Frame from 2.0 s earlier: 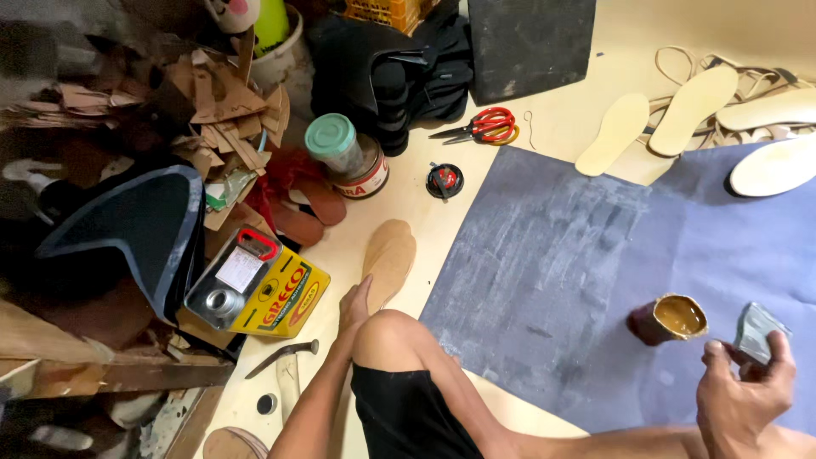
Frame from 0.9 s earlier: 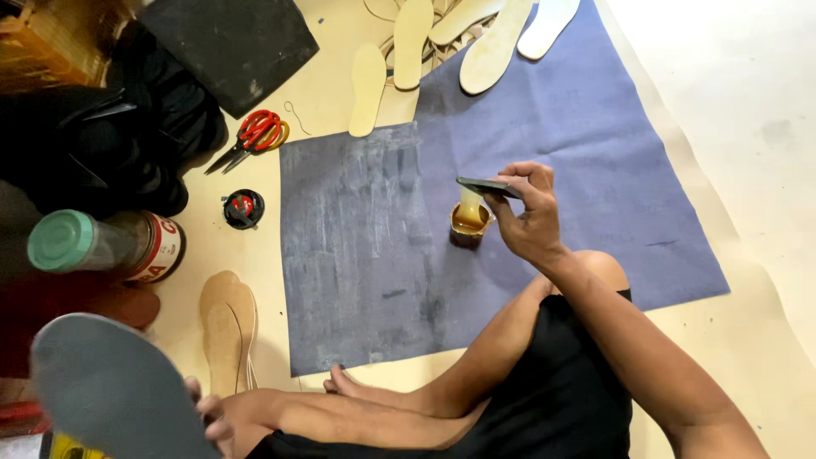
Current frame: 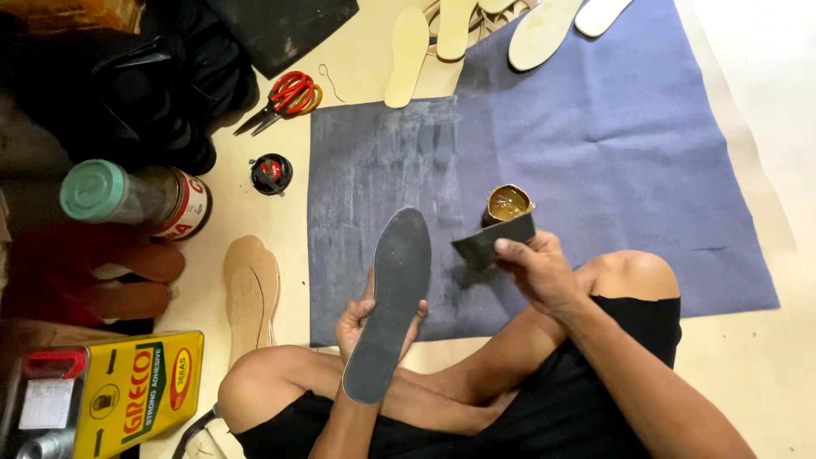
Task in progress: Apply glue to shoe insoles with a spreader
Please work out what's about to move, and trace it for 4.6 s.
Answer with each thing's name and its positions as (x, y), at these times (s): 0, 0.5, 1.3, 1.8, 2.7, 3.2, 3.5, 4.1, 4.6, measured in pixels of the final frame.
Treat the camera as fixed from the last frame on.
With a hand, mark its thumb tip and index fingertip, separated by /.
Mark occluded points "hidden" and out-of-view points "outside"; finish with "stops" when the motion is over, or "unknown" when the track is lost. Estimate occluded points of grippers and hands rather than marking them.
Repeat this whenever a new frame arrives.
black flat glue spreader: (492, 241) (420, 288) (447, 209) (459, 212) (405, 295) (408, 217) (394, 293) (370, 347) (378, 375)
dark gray insole with tan back: (389, 306) (392, 319) (398, 317) (396, 310) (386, 294) (395, 308) (387, 297) (371, 287) (369, 285)
left hand: (371, 309)/(381, 257) (378, 321)/(398, 270) (381, 326)/(390, 277) (381, 317)/(373, 272) (376, 300)/(366, 254) (381, 304)/(381, 257) (333, 289)/(373, 256) (347, 288)/(353, 257) (354, 283)/(345, 252)
right hand: (491, 240)/(496, 244) (419, 290)/(419, 285) (449, 211)/(456, 223) (461, 216)/(474, 230) (405, 289)/(409, 292) (411, 224)/(419, 231) (396, 299)/(391, 291) (374, 358)/(365, 354) (402, 402)/(380, 373)

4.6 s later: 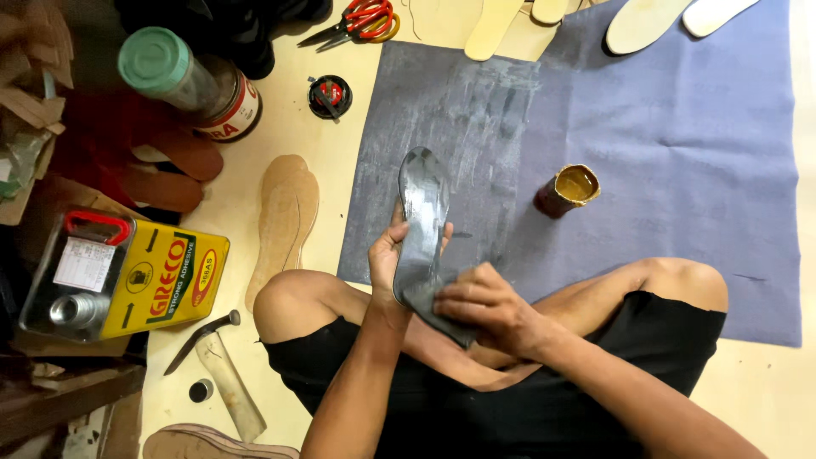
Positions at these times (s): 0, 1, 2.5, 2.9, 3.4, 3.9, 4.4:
black flat glue spreader: (440, 314) (475, 311) (493, 221) (441, 293) (468, 299) (501, 270) (703, 75)
dark gray insole with tan back: (421, 231) (430, 235) (457, 263) (426, 232) (404, 231) (484, 255) (662, 96)
left hand: (409, 224)/(402, 193) (417, 246)/(416, 204) (446, 263)/(463, 222) (386, 232)/(420, 214) (396, 232)/(392, 207) (452, 249)/(460, 241) (418, 237)/(425, 232)
right hand: (465, 344)/(438, 313) (482, 296)/(470, 302) (495, 234)/(494, 219) (447, 295)/(439, 291) (467, 309)/(457, 306) (512, 277)/(492, 271) (698, 88)/(691, 84)

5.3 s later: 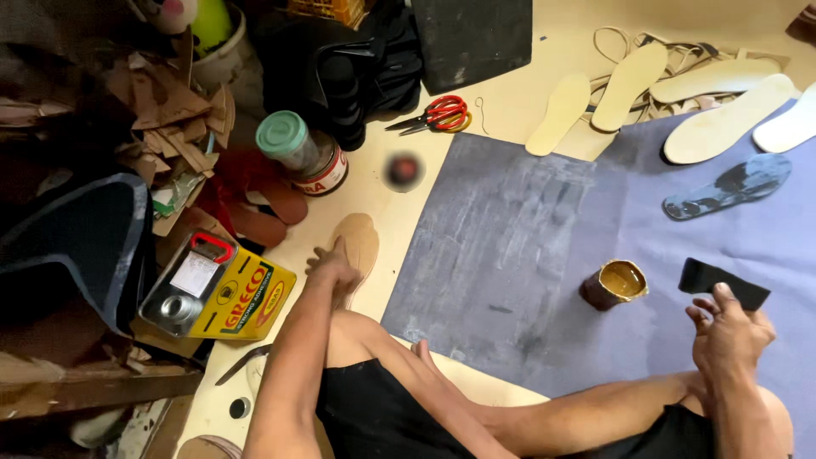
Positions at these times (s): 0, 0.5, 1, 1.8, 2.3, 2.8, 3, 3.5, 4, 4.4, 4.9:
black flat glue spreader: (722, 283) (656, 280) (645, 284) (524, 314) (560, 278) (553, 298) (588, 272) (585, 284) (564, 297) (514, 311) (487, 349)
dark gray insole with tan back: (351, 256) (349, 261) (414, 288) (487, 340) (490, 347) (492, 344) (493, 339) (496, 339) (486, 334) (489, 337) (487, 325)
left hand: (361, 271)/(340, 234) (360, 272)/(346, 233) (383, 245)/(419, 239) (465, 310)/(493, 290) (477, 331)/(507, 296) (474, 331)/(501, 306) (470, 328)/(493, 303) (474, 328)/(496, 298) (469, 325)/(489, 294) (441, 293)/(498, 289) (425, 292)/(490, 282)
right hand: (720, 286)/(729, 296) (655, 279)/(661, 279) (654, 288)/(655, 275) (523, 327)/(526, 314) (566, 280)/(572, 298) (555, 301)/(560, 312) (586, 278)/(590, 297) (589, 284)/(594, 299) (561, 300)/(564, 311) (513, 311)/(516, 318) (490, 347)/(483, 340)

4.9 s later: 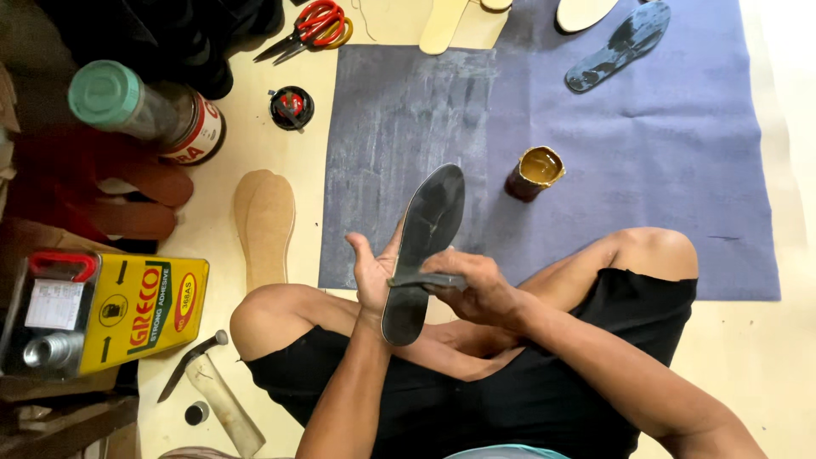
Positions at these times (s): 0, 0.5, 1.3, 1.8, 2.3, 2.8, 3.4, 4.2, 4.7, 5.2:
black flat glue spreader: (425, 280) (435, 246) (393, 316) (393, 338) (423, 348) (440, 270) (459, 313) (459, 265) (519, 177) (485, 252)
dark gray insole with tan back: (421, 255) (422, 255) (423, 245) (415, 239) (413, 232) (426, 242) (407, 241) (404, 260) (415, 261) (404, 253)
left hand: (348, 239)/(414, 208) (359, 244)/(422, 222) (351, 237)/(410, 206) (341, 238)/(392, 201) (385, 246)/(385, 200) (398, 255)/(405, 203) (392, 257)/(393, 205) (402, 263)/(415, 223) (421, 268)/(437, 231) (408, 258)/(409, 221)
right hand: (427, 278)/(419, 273) (434, 245)/(432, 238) (394, 311)/(385, 299) (401, 335)/(378, 333) (429, 344)/(415, 333) (458, 288)/(440, 278) (455, 314)/(446, 300) (465, 268)/(459, 260) (517, 181)/(521, 171) (491, 258)/(478, 247)

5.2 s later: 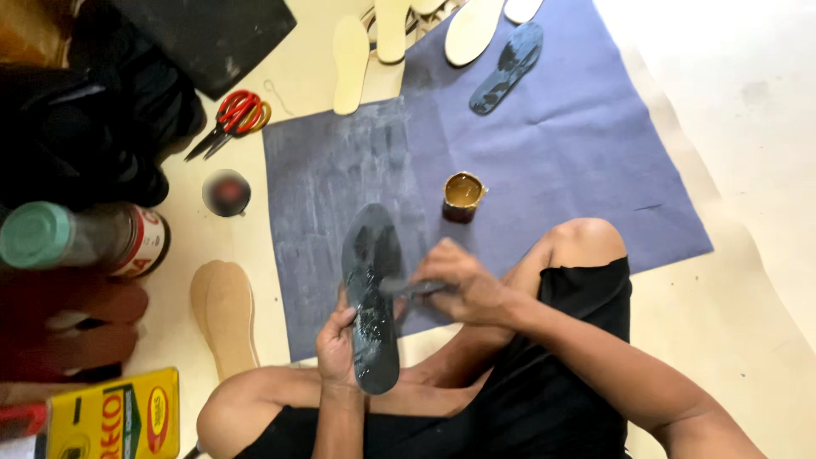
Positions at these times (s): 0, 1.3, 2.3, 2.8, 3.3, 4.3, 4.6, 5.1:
black flat glue spreader: (416, 288) (579, 99) (535, 147) (477, 155) (486, 178) (398, 262) (419, 198) (411, 253)
dark gray insole with tan back: (371, 300) (579, 34) stops
cream insole with tan back: (226, 317) (226, 317) (222, 313) (109, 375) (237, 341) (385, 316) (386, 325) (386, 317)
left hand: (355, 311)/(347, 276) (384, 291)/(376, 278) (249, 349)/(218, 321) (79, 393)/(125, 364) (199, 361)/(233, 307) (358, 301)/(391, 283) (358, 299)/(397, 272) (364, 307)/(399, 282)
right hand: (423, 292)/(408, 286) (583, 96)/(584, 101) (535, 148)/(537, 156) (478, 160)/(482, 155) (484, 187)/(485, 180) (396, 264)/(396, 263) (421, 199)/(427, 211) (412, 255)/(420, 259)

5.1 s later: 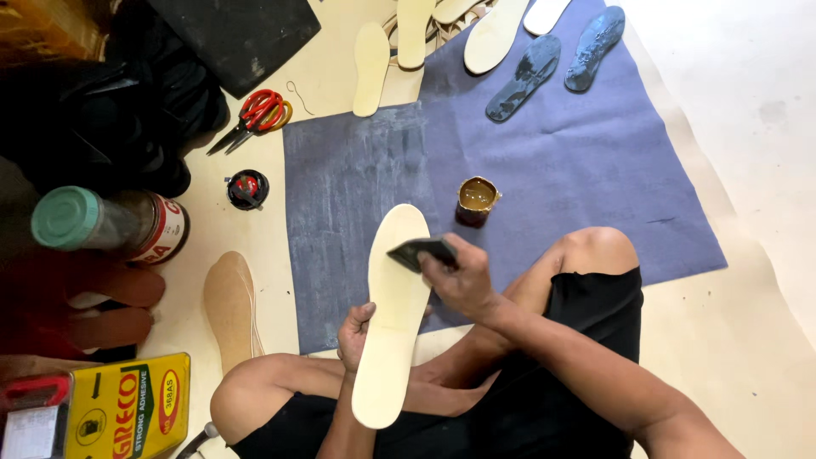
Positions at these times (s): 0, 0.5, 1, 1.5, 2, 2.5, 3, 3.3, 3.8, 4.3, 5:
black flat glue spreader: (421, 254) (433, 247) (432, 243) (420, 310) (435, 248) (415, 281) (419, 283) (434, 261) (480, 192) (498, 153) (435, 228)
cream insole with tan back: (393, 316) (388, 309) (393, 326) (391, 312) (394, 321) (384, 330) (374, 319) (377, 320) (378, 321) (368, 295) (396, 290)
left hand: (372, 305)/(407, 283) (367, 304)/(386, 271) (376, 311)/(392, 278) (370, 303)/(369, 266) (370, 304)/(372, 266) (375, 298)/(398, 272) (359, 319)/(354, 262) (362, 325)/(355, 268) (361, 320)/(393, 283) (346, 294)/(373, 271) (372, 308)/(380, 270)
right hand: (422, 256)/(429, 260) (436, 253)/(434, 240) (436, 240)/(449, 252) (420, 316)/(420, 307) (442, 251)/(433, 244) (424, 283)/(411, 274) (438, 289)/(421, 286) (438, 259)/(443, 267) (480, 194)/(484, 199) (501, 158)/(500, 147) (440, 228)/(446, 238)

